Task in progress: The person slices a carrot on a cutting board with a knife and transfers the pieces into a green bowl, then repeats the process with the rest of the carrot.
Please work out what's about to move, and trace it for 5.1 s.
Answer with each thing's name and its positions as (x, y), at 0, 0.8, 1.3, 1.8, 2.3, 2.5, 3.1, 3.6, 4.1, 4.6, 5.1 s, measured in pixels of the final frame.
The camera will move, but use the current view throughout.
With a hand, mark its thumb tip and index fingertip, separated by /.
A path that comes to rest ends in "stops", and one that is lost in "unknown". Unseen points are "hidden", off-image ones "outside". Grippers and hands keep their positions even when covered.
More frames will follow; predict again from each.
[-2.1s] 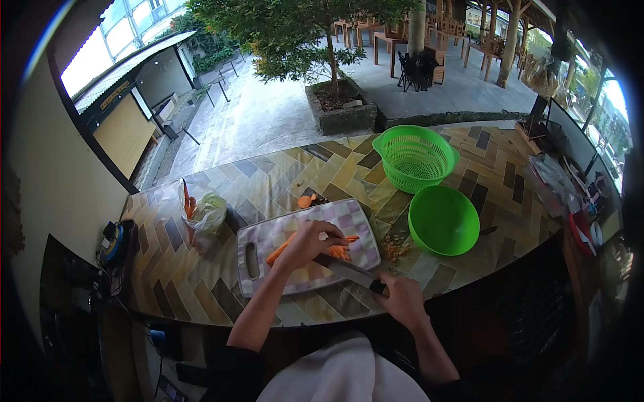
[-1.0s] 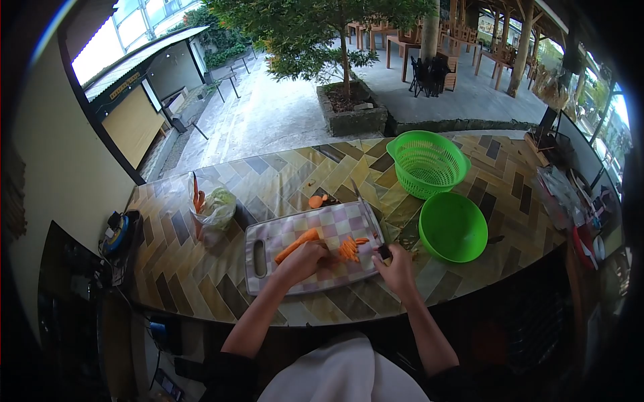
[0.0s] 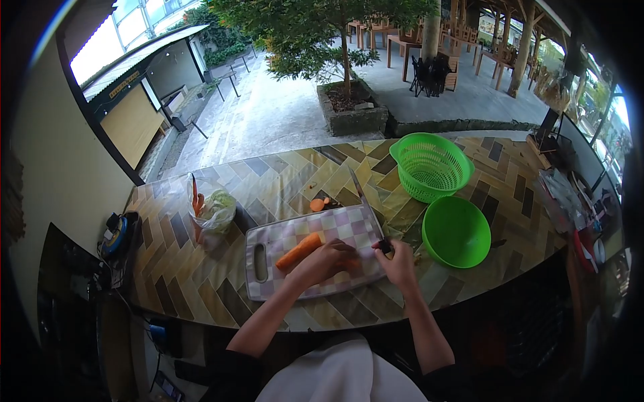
kitchen knife: (372, 218) (377, 236) (355, 227) (370, 229) (378, 236) (378, 238) (370, 263) (381, 259) (376, 263) stops
bunch of carrot strips: (350, 261) (344, 248) (339, 247) (342, 246) (343, 247) (344, 247) (339, 245) stops
left hand: (345, 268)/(358, 258) (339, 256)/(342, 246) (338, 266)/(337, 253) (336, 260)/(336, 253) (334, 258)/(336, 251) (339, 247)/(337, 245) (350, 263)/(357, 257) (349, 258)/(356, 249) (338, 260)/(346, 249) (342, 254)/(345, 246) (347, 258)/(352, 250)
right hand: (376, 250)/(376, 246) (381, 267)/(381, 264) (356, 254)/(356, 250) (369, 259)/(366, 254) (376, 266)/(373, 262) (378, 265)/(376, 259) (372, 280)/(380, 278) (383, 276)/(387, 279) (380, 283)/(384, 287) stops

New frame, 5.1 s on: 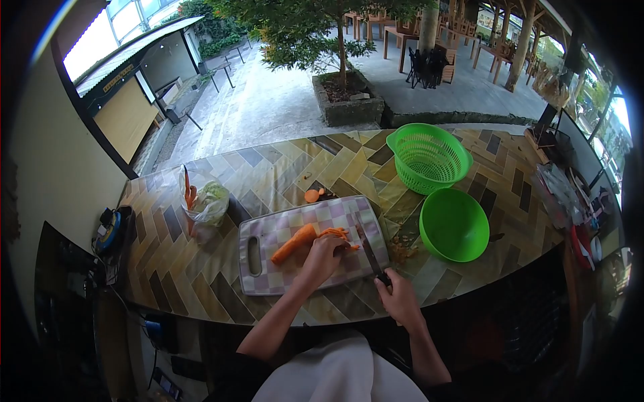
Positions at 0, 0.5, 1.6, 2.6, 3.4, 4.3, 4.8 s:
kitchen knife: (371, 257) (369, 264) (375, 266) (376, 268) (371, 275) (378, 280) (375, 281)
right hand: (377, 280)/(381, 282) (377, 286)/(384, 286) (381, 287)/(388, 285) (384, 292)/(389, 289) (374, 303)/(381, 298) (384, 307)/(394, 305) (382, 312)/(392, 308)

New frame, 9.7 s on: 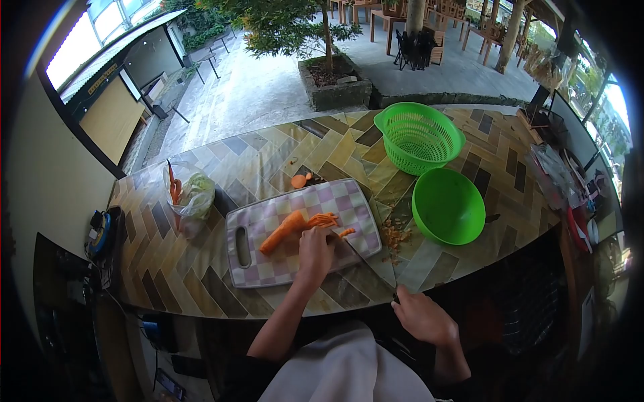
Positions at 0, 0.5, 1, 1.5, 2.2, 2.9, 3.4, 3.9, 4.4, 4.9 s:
kitchen knife: (374, 274) (367, 275) (399, 245) (374, 248) (367, 261) (461, 235) (466, 235) (464, 231) (461, 233) (444, 232)
small chopped carrot pieces: (346, 232) (346, 232) (346, 232) (346, 232) (345, 231) (449, 199) (436, 212) (424, 223) stops
left hand: (332, 241)/(334, 236) (330, 239)/(331, 235) (331, 240)/(333, 236) (334, 237)/(338, 229) (342, 233)/(344, 225) (448, 199)/(453, 195) (442, 204)/(444, 204) (402, 199)/(408, 180) (438, 198)/(429, 186) (392, 192)/(392, 182)
right hand: (393, 305)/(403, 300) (381, 303)/(391, 297) (405, 272)/(412, 265) (384, 265)/(386, 273) (376, 275)/(375, 282) (468, 253)/(459, 262) (470, 259)/(474, 258) (467, 255)/(473, 253) (466, 257)/(470, 257) (450, 260)/(447, 266)

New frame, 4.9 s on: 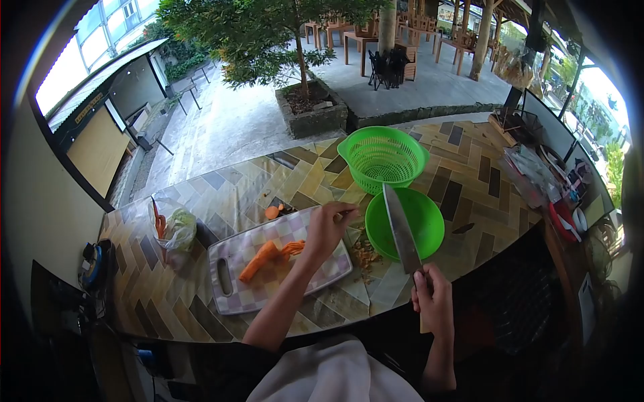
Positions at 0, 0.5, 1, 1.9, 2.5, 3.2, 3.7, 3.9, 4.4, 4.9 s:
kitchen knife: (406, 249) (360, 278) (348, 289) (425, 258) (418, 260) (400, 253) (310, 227) (309, 227) (347, 263) (351, 273)
left hand: (354, 217)/(353, 207) (306, 265)/(309, 255) (307, 261)/(311, 251) (393, 221)/(393, 216) (382, 227)/(376, 221) (323, 231)/(323, 216) (302, 264)/(306, 258) (302, 261)/(304, 256) (304, 263)/(305, 256) (305, 260)/(301, 252)
right hand: (414, 276)/(413, 281) (373, 291)/(378, 295) (362, 301)/(365, 306) (438, 285)/(446, 282) (433, 283)/(441, 278) (401, 283)/(414, 285) (313, 250)/(318, 245) (315, 248)/(319, 244) (361, 273)/(368, 268) (369, 279)/(375, 277)

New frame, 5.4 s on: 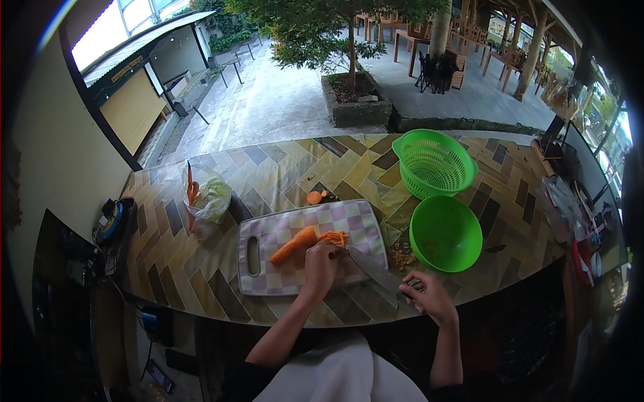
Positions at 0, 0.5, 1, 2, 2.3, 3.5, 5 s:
kitchen knife: (385, 278) (415, 277) (465, 280) (473, 274) (471, 273) (470, 277) (373, 241)
left hand: (344, 253)/(344, 245) (379, 239)/(380, 233) (445, 230)/(449, 224) (435, 229)/(439, 224) (440, 231)/(443, 224) (433, 227)/(435, 219) (329, 240)/(335, 230)
right hand: (399, 288)/(405, 287) (432, 293)/(434, 290) (477, 303)/(479, 305) (480, 303)/(489, 293) (480, 304)/(487, 294) (481, 309)/(488, 299) (377, 263)/(385, 256)

